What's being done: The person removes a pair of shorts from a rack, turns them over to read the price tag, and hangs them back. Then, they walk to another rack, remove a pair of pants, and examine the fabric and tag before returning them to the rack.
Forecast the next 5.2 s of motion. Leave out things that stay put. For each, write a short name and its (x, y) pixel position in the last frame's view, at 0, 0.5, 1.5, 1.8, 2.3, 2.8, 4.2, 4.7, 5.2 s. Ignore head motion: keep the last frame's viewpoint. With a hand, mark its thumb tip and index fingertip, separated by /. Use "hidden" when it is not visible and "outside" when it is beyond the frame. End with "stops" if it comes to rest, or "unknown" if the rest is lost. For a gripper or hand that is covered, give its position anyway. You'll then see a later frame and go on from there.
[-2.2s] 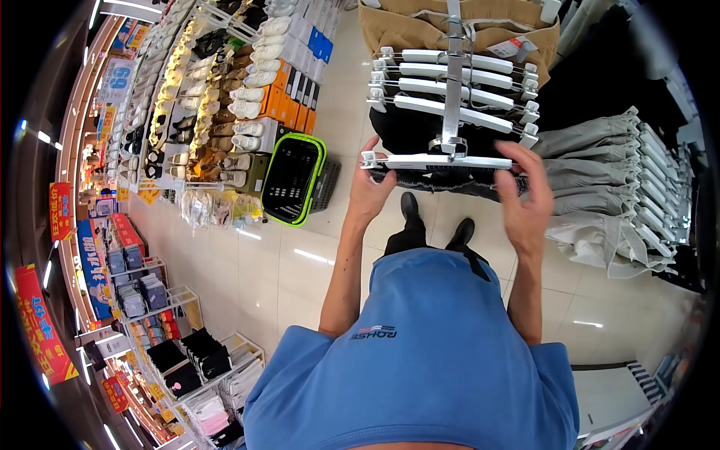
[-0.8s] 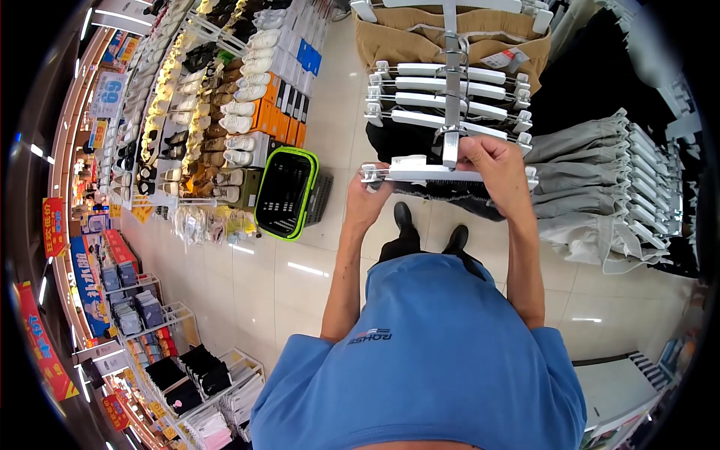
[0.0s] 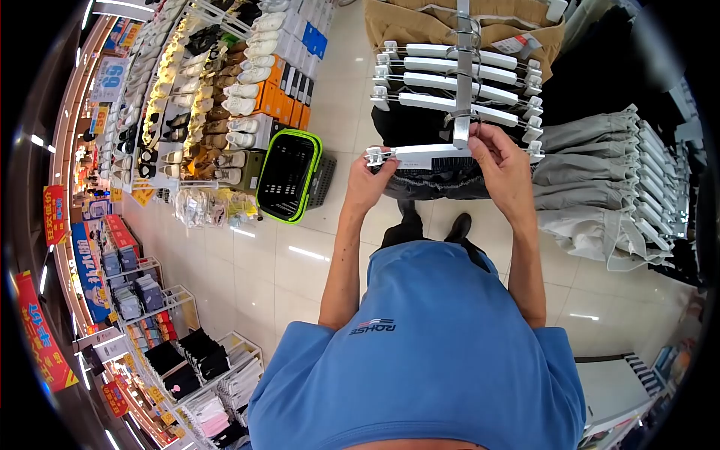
dark gray shorts on a white hanger: (441, 178) (441, 169) (444, 162) (447, 157) (458, 156) (463, 157) (453, 159) stops
left hand: (397, 161)/(393, 155) (395, 155)/(392, 150) (389, 145)/(383, 138) (390, 140)/(382, 128) (394, 129)/(387, 113) (396, 133)/(384, 117) (510, 180)/(499, 171) (508, 182)/(496, 175) (503, 197)/(494, 180)
right hand: (473, 141)/(469, 132) (476, 138)/(470, 130) (483, 146)/(476, 131) (493, 148)/(486, 132) (524, 187)/(518, 177) (541, 186)/(534, 178) (516, 196)/(516, 187) (509, 211)/(507, 201) (507, 215)/(503, 206)

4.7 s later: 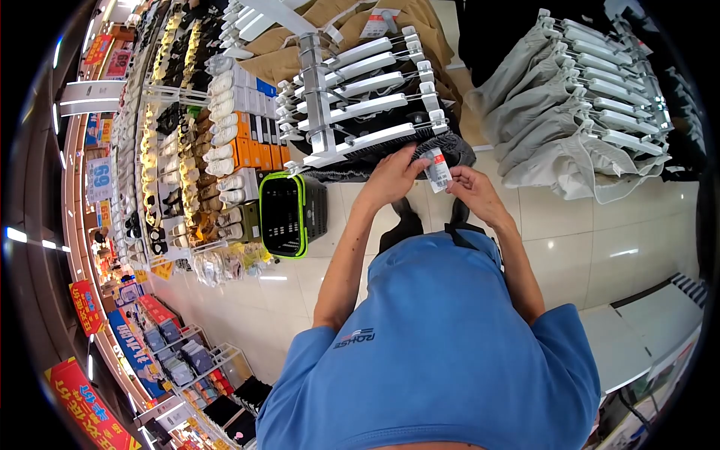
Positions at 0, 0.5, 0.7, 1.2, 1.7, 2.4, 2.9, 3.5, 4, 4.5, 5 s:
dark gray shorts on a white hanger: (369, 161) (371, 160) (371, 161) (371, 161) (369, 160) (370, 163) (365, 165) (379, 162) (380, 160) (384, 166) (384, 166)
left hand: (426, 159)/(417, 157) (429, 176)/(419, 162) (431, 177)/(417, 165) (432, 177)/(419, 167) (428, 176)/(421, 166) (420, 178)/(421, 167) (409, 179)/(410, 169) (404, 196)/(414, 190) (404, 196)/(410, 191) (370, 252)/(375, 257) (374, 287)/(377, 285)
right hand: (448, 186)/(443, 177) (449, 191)/(443, 183) (445, 195)/(440, 187) (442, 192)/(438, 184) (436, 186)/(449, 169) (441, 189)/(443, 180) (438, 190)/(441, 181) (433, 185)/(437, 179) (437, 184)/(441, 177) (435, 183)/(434, 183) (375, 204)/(375, 203)

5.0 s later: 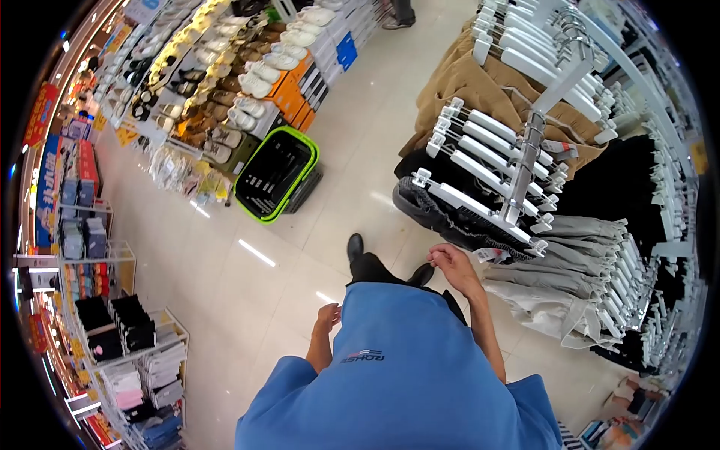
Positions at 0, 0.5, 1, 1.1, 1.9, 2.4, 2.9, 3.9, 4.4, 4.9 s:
left hand: (336, 304)/(339, 304) (283, 237)/(286, 238) (292, 179)/(293, 185) (293, 164)/(295, 169) (330, 69)/(331, 74) (377, 33)/(379, 38) (404, 19)/(406, 23) (505, 25)/(504, 29) (546, 48)/(545, 53) (595, 106)/(591, 109)
right hand: (435, 255)/(431, 252) (341, 204)/(339, 205) (347, 135)/(344, 137) (354, 117)/(352, 119) (414, 49)/(411, 50) (422, 11)/(420, 13) outside/(468, 3) (539, 24)/(539, 27) (583, 59)/(585, 64) (622, 78)/(626, 85)

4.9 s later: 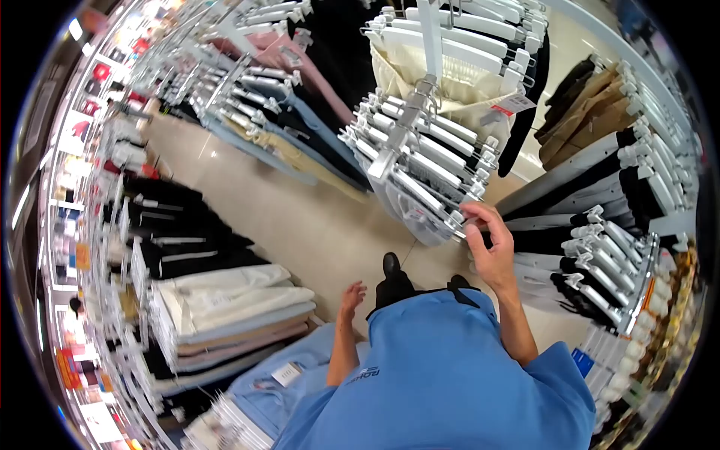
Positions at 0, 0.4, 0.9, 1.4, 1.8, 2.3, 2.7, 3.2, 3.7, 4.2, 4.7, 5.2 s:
light gray sweatpants on a white hanger: (407, 208) (406, 199) (405, 196) (410, 204) (406, 204) (413, 210) (415, 216) (416, 217) (419, 215) (415, 214) (406, 235) (359, 267)
left hand: (358, 283)/(362, 280) (322, 158)/(325, 145) (344, 139)/(346, 123) (342, 149)/(346, 143) (348, 144)/(348, 141) (347, 151)/(347, 152) (346, 153)/(346, 155) (355, 206)/(361, 191) (354, 199)/(362, 202) (348, 194)/(356, 196) (335, 205)/(345, 199) (301, 245)/(325, 237)
right hand: (469, 228)/(468, 207) (426, 201)/(431, 186) (430, 185)/(432, 179) (428, 191)/(431, 183) (394, 165)/(404, 153) (392, 149)/(401, 168) (392, 146)/(398, 167) (398, 144)/(403, 166) (402, 150)/(406, 168) (394, 193)/(407, 181) (381, 215)/(395, 208) (324, 246)/(332, 231)

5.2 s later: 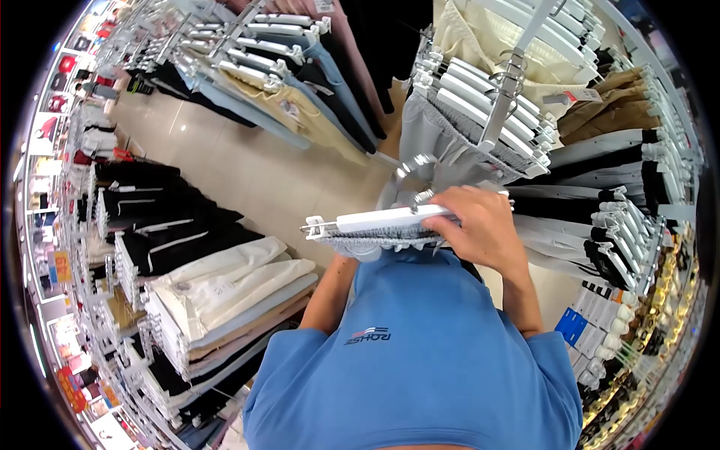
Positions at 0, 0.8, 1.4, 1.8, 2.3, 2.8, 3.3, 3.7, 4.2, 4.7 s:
light gray sweatpants on a white hanger: (394, 236) (362, 236) (342, 237) (334, 242) (329, 240) stops
right hand: (432, 223)/(438, 205) (444, 205)/(440, 196) (391, 254)/(386, 247) (384, 263)/(381, 254) (376, 261)/(375, 247) (362, 263)/(358, 248) (364, 259)/(360, 248) stops

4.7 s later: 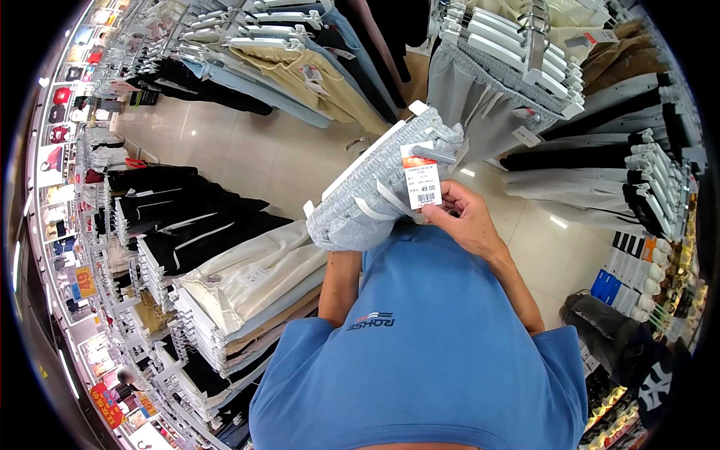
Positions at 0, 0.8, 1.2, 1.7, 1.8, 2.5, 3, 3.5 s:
light gray sweatpants on a white hanger: (381, 187) (380, 186) (378, 186) (376, 185) (376, 185) (365, 182) stops
right hand: (426, 209)/(422, 197) (426, 217)/(423, 196) (449, 199)/(444, 184) (465, 166)/(463, 147) (460, 168)/(459, 148) (466, 184)/(462, 179) (474, 182)/(467, 177) (480, 178)/(473, 173)

